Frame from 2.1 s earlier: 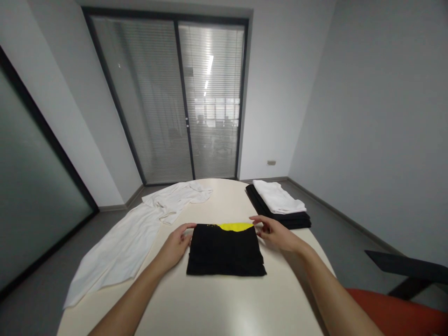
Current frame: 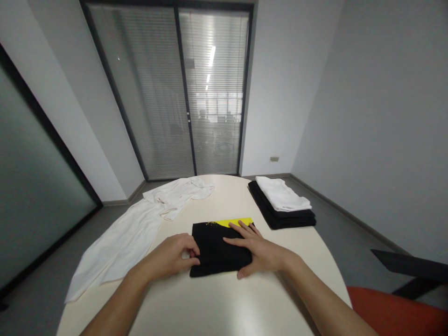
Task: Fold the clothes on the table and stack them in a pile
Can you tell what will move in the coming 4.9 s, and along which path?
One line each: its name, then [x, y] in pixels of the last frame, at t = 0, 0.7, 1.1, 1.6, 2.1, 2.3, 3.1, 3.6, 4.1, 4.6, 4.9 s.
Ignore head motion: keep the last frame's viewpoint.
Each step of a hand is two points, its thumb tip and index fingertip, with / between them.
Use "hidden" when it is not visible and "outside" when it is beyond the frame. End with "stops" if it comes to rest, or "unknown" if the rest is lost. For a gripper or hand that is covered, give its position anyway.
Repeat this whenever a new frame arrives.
black T-shirt with yellow and white print: [224, 246] [224, 246] [225, 245] [229, 252] [240, 257] [240, 257] [242, 251] [263, 196] [282, 192] [278, 191] [283, 192]
left hand: [197, 261]/[198, 258] [193, 277]/[202, 267] [212, 283]/[217, 282] [207, 250]/[214, 240] [219, 258]/[221, 236] [218, 265]/[218, 232] [223, 260]/[222, 231] [212, 244]/[209, 228] [212, 243]/[208, 226] [206, 237]/[205, 223] [168, 224]/[165, 218]
right hand: [242, 279]/[225, 241] [260, 266]/[249, 259] [264, 240]/[254, 239] [248, 233]/[253, 227] [247, 228]/[256, 236] [247, 235]/[256, 240] [247, 225]/[250, 225] [260, 173]/[264, 173] [281, 178]/[286, 180] [269, 186]/[270, 184] [254, 185]/[253, 184]

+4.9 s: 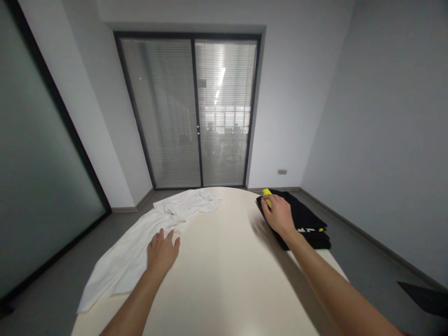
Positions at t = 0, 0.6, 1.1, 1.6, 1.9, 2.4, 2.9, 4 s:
white T-shirt: [152, 235] [186, 260] [200, 256] [189, 248] [192, 249] [187, 255] [189, 256] [183, 263]
left hand: [177, 238]/[173, 231] [218, 275]/[220, 280] [217, 263]/[219, 244] [179, 240]/[173, 237] [194, 242]/[192, 227] [215, 270]/[215, 238] [220, 269]/[227, 264] [197, 233]/[198, 232]
right hand: [263, 202]/[262, 201] [239, 243]/[234, 230] [245, 241]/[239, 237] [278, 249]/[276, 251] [251, 238]/[254, 228] [255, 268]/[254, 272] [250, 257]/[235, 248] [240, 265]/[235, 234]

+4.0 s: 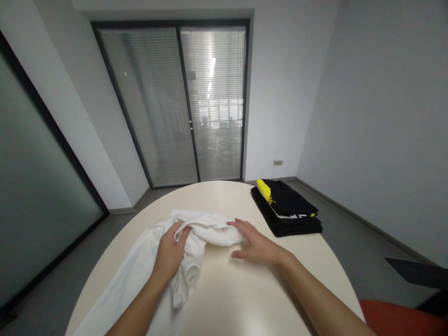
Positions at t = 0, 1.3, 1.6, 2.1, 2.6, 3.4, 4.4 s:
white T-shirt: [176, 256] [188, 260] [198, 257] [191, 256] [188, 251] [192, 242] [189, 231]
left hand: [189, 226]/[191, 225] [173, 222]/[167, 211] [204, 271]/[208, 247] [180, 227]/[181, 227] [189, 239]/[180, 217] [177, 227]/[177, 215] [147, 222]/[151, 216]
right hand: [234, 253]/[229, 224] [243, 225]/[242, 209] [254, 210]/[266, 195] [249, 220]/[263, 200] [236, 244]/[239, 213] [250, 221]/[248, 207] [265, 208]/[261, 202]

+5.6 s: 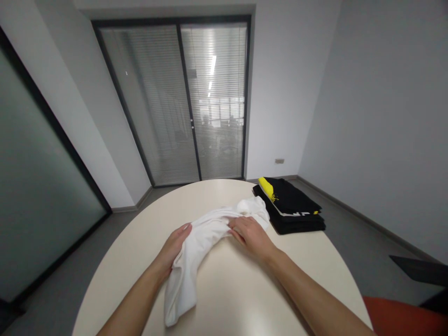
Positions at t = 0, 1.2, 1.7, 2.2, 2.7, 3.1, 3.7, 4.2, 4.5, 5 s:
white T-shirt: [204, 237] [221, 267] [232, 284] [233, 285] [232, 283] [218, 274] [212, 272] stops
left hand: [195, 225]/[197, 225] [198, 240]/[201, 230] [214, 265]/[217, 267] [208, 246]/[209, 231] [204, 235]/[204, 237] [183, 221]/[182, 219] [170, 214]/[169, 212] [177, 217]/[177, 216] [168, 216]/[167, 214] [184, 231]/[183, 223]
right hand: [231, 230]/[230, 230] [263, 209]/[257, 210] [240, 253]/[252, 261] [242, 232]/[238, 229] [246, 228]/[246, 231] [246, 233]/[246, 216] [250, 228]/[254, 229] [244, 231]/[246, 232] [264, 207]/[263, 204] [245, 225]/[242, 211]

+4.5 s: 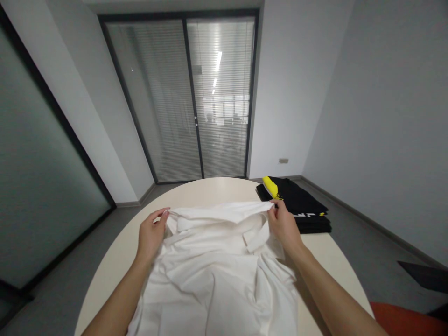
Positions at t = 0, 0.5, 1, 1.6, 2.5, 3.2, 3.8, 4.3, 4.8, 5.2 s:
white T-shirt: [216, 267] [217, 269] [212, 264] [213, 265] [205, 261] [212, 266] [213, 263] [210, 252] [209, 242] [210, 235]
left hand: [171, 212]/[170, 210] [186, 228]/[185, 219] [159, 212]/[161, 208] [166, 223]/[150, 215] unknown
right hand: [269, 207]/[267, 203] [248, 224]/[246, 209] [238, 255]/[235, 233] [247, 250]/[244, 226] [252, 262]/[246, 225] [242, 313]/[224, 247] [233, 248]/[235, 224] [231, 242]/[239, 213] [229, 222]/[236, 200] [228, 211]/[237, 194]

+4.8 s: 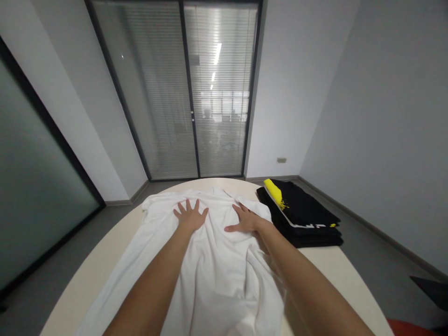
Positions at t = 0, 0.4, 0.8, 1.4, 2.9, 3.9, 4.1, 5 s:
white T-shirt: [203, 254] [204, 246] [199, 249] [186, 266] [183, 263] [179, 265] [181, 266] [194, 279]
left hand: [207, 208]/[197, 201] [209, 200]/[200, 195] [203, 206]/[206, 205] [223, 260]/[216, 236] [235, 288]/[236, 255] [213, 265]/[216, 260] [222, 293]/[224, 269] outside
right hand: [226, 232]/[235, 205] [226, 218]/[235, 198] [226, 218]/[235, 201] [243, 227]/[244, 225] [245, 223]/[241, 220] [254, 244]/[249, 211] [255, 234]/[248, 221] [259, 239]/[255, 231]

